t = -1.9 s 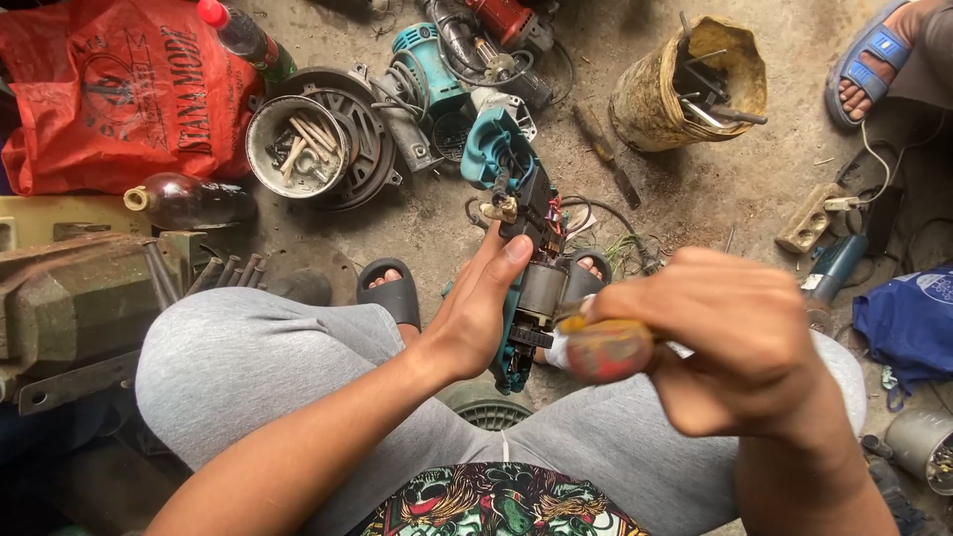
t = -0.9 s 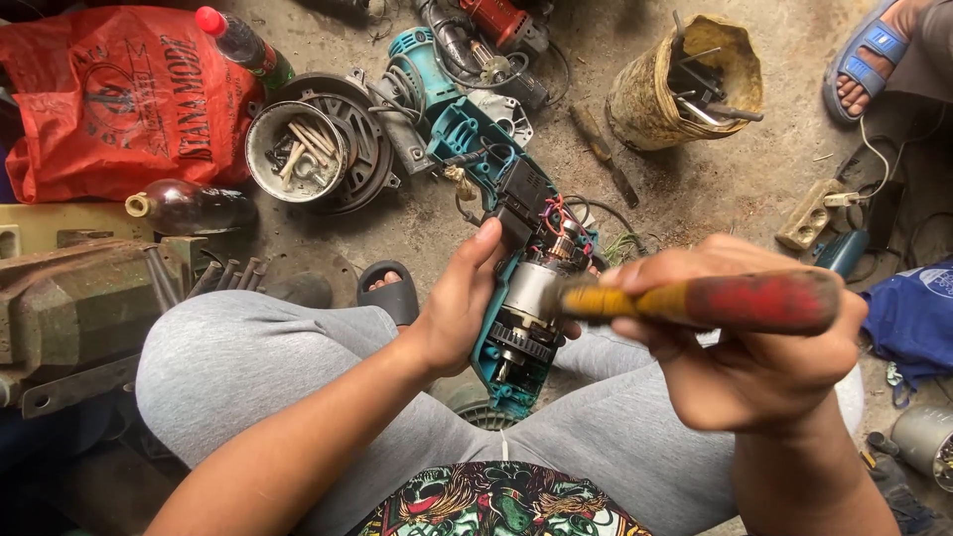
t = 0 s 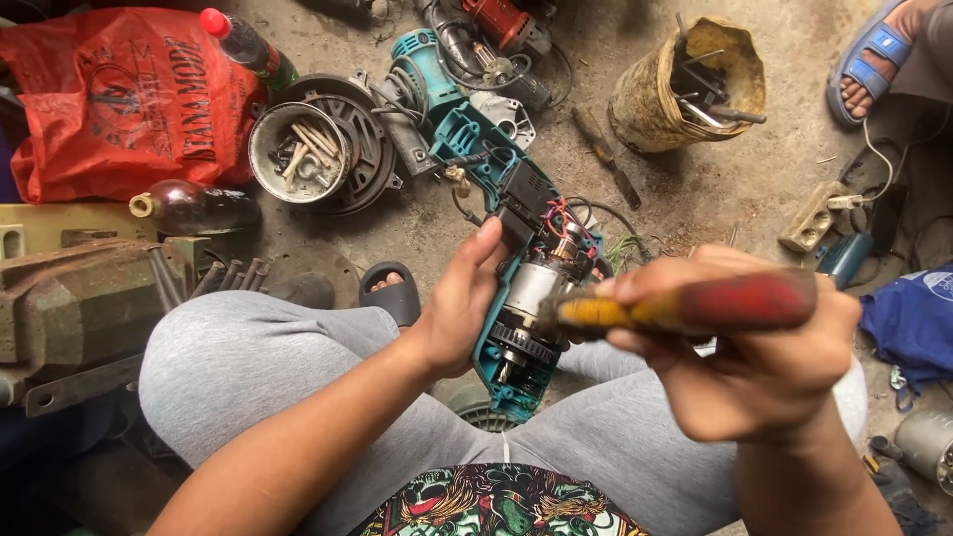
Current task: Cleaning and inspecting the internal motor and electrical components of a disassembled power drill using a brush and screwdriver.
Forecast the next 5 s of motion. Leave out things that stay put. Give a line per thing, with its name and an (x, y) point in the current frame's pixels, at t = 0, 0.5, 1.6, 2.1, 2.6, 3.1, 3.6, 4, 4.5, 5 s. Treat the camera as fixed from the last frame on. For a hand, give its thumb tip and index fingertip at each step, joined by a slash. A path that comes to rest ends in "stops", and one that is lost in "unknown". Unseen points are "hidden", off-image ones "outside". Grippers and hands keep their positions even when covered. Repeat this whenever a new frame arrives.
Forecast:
opened teal power drill with exposed motor: (532, 255) (522, 247) (490, 212) (489, 216) (494, 222) (493, 226) (497, 230) stops
paintbrush with yellow and red handle: (648, 310) (723, 278) (642, 281) (617, 299) (663, 321) (662, 367) (646, 398) (634, 363) (640, 337) (708, 318)
left hand: (486, 233)/(550, 216) (469, 211)/(581, 229) (440, 196)/(533, 192) (444, 203)/(535, 194) (456, 220)/(538, 199) (458, 238)/(539, 207) (475, 257)/(531, 209) (477, 256)/(546, 228) (512, 299)/(527, 212) (504, 337)/(531, 210)
right hand: (606, 315)/(634, 298) (646, 279)/(711, 253) (601, 300)/(617, 281) (609, 304)/(610, 291) (606, 337)/(621, 315) (597, 358)/(612, 354) (581, 387)/(595, 376) (581, 354)/(590, 347) (595, 339)/(608, 336) (636, 336)/(672, 309)

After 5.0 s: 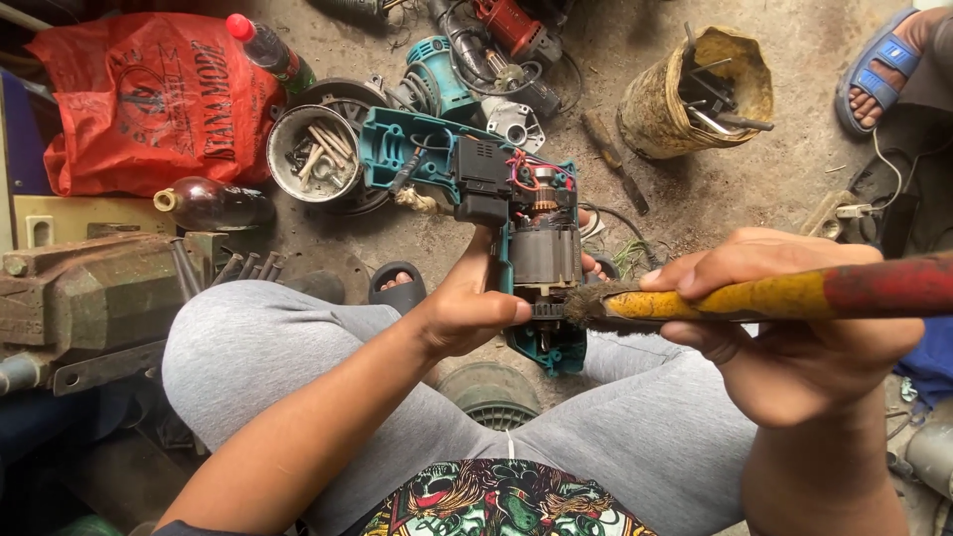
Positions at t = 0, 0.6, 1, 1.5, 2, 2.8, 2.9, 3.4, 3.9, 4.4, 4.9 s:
paintbrush with yellow and red handle: (730, 301) (734, 302) (726, 307) (727, 307) (722, 307) (696, 305) (699, 306) (686, 304) (679, 304) (656, 296) (631, 267)
left hand: (522, 320)/(552, 198) (520, 313)/(572, 207) (504, 314)/(562, 202) (503, 304)/(568, 205) (538, 317)/(577, 217) (492, 301)/(558, 191) (501, 292)/(566, 199) (525, 303)/(573, 210) (517, 306)/(568, 206) (506, 304)/(562, 215) (512, 292)/(559, 206)
right hand: (657, 319)/(694, 291) (652, 316)/(684, 290) (646, 321)/(679, 300) (645, 319)/(677, 298) (645, 325)/(671, 300) (633, 304)/(644, 301) (640, 299)/(645, 306) (631, 305)/(638, 301) (626, 304)/(638, 305) (638, 301)/(636, 306) (628, 291)/(632, 272)

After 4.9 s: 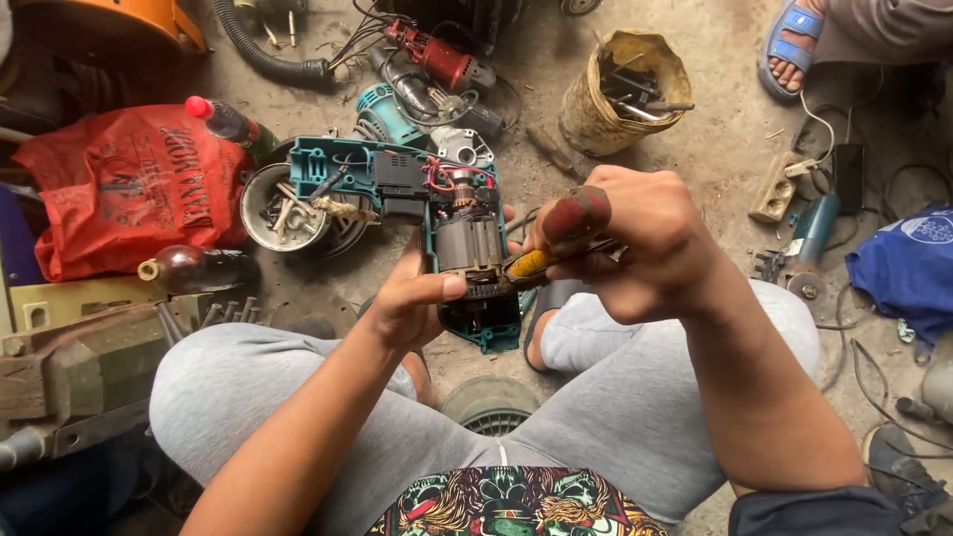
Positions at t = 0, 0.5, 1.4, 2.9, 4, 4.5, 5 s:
opened teal power drill with exposed motor: (450, 213) (446, 212) (430, 210) (414, 206) (404, 204) (397, 208) (420, 222)
paintbrush with yellow and red handle: (548, 246) (549, 260) (613, 310) (631, 228) (634, 227) (615, 229) (791, 43)
left hand: (456, 290)/(493, 207) (472, 296)/(497, 203) (460, 305)/(474, 185) (450, 294)/(466, 181) (410, 293)/(440, 162) (373, 231)/(450, 176) (385, 228)/(449, 160)
right hand: (555, 268)/(546, 249) (545, 276)/(547, 262) (557, 288)/(566, 302) (583, 246)/(608, 215) (602, 239)/(646, 205) (580, 243)/(628, 206) (844, 38)/outside

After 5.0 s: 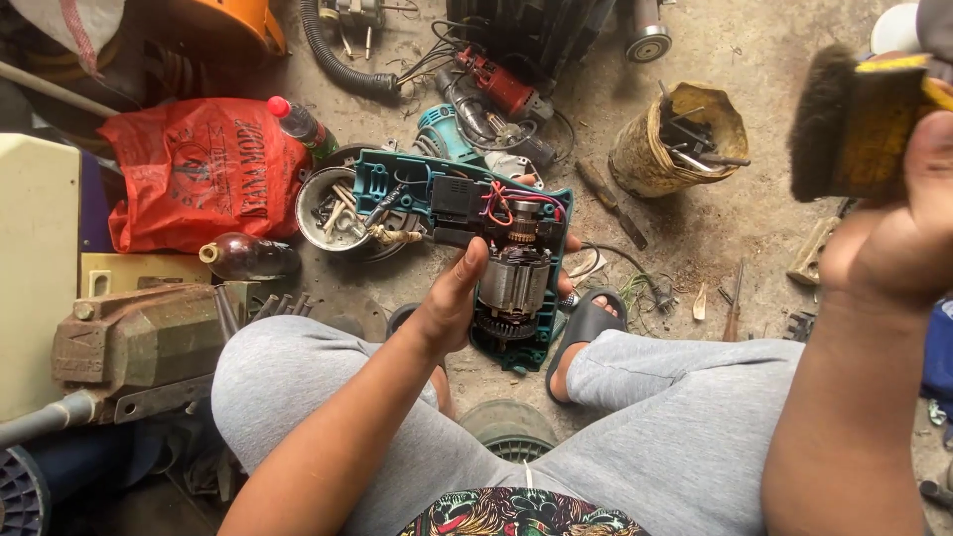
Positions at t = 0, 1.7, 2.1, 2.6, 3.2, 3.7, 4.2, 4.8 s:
opened teal power drill with exposed motor: (502, 243) (583, 266) (573, 238) (555, 263) (560, 270) (566, 262) (564, 275) (546, 259)
paintbrush with yellow and red handle: (893, 119) (801, 225) (944, 202) (866, 208) (727, 226) (736, 216) (727, 221) (671, 117)
left hand: (474, 245)/(532, 187) (583, 227)/(614, 215) (529, 213)/(601, 161) (513, 247)/(565, 266) (531, 282)/(538, 287) (541, 277)/(598, 280) (545, 296)/(595, 271) (558, 283)/(561, 269)
right hand: outside/(931, 72) (817, 155)/(834, 147) (811, 158)/(820, 153) (721, 192)/(759, 186) (666, 220)/(674, 223) (681, 199)/(700, 201) (656, 212)/(680, 213) (734, 131)/(758, 117)

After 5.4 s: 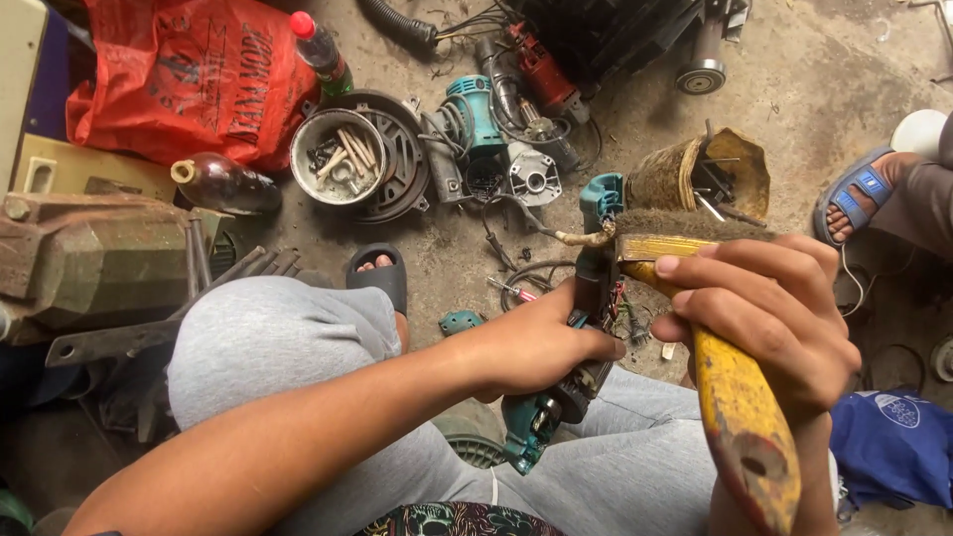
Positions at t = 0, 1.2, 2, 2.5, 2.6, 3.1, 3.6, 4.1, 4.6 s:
opened teal power drill with exposed motor: (584, 313) (586, 265) (582, 260) (596, 288) (596, 292) (643, 294) (766, 313) (751, 331) (750, 333)
paintbrush with yellow and red handle: (712, 335) (659, 225) hidden hidden hidden (520, 366) stops
left hand: (609, 346)/(610, 314) (604, 304)/(634, 272) (576, 263)/(630, 248) (605, 271)/(629, 255) (626, 273)/(607, 259) (573, 240)/(644, 256) (584, 263)/(544, 182) (578, 259)/(568, 262) (575, 263)/(601, 211)
right hand: (642, 320)/(671, 302) (639, 256)/(655, 244) (603, 219)/(591, 251) (670, 290)/(585, 263) (673, 291)/(586, 257) (753, 288)/(640, 233) (890, 310)/(777, 253) (863, 319)/(767, 272) (874, 321)/(757, 268)

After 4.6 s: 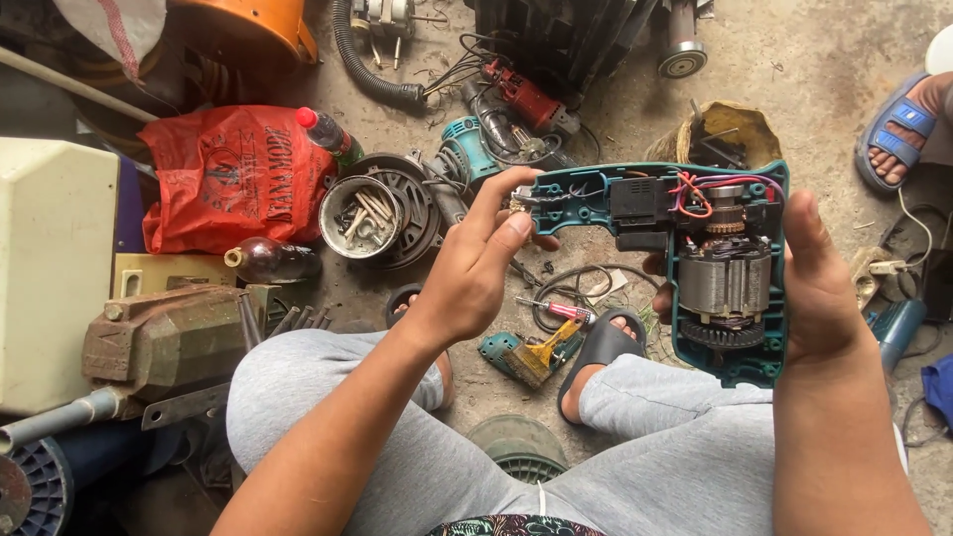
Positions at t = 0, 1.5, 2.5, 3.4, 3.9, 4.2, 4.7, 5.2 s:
opened teal power drill with exposed motor: (700, 247) (690, 251) (695, 254) (684, 260) (688, 259) (689, 258) (686, 261) (695, 260)
left hand: (519, 222)/(537, 173) (524, 222)/(533, 199) (526, 233)/(526, 214) (523, 231)/(522, 262) (535, 240)/(513, 259) (531, 234)/(503, 261) (514, 243)/(505, 257) (524, 231)/(511, 237)
right hand: (804, 198)/(692, 184) (793, 215)/(672, 189) (805, 227)/(670, 211) (782, 231)/(657, 216) (774, 215)/(656, 218) (773, 202)/(658, 214) (769, 218)/(660, 219) (788, 229)/(665, 217)

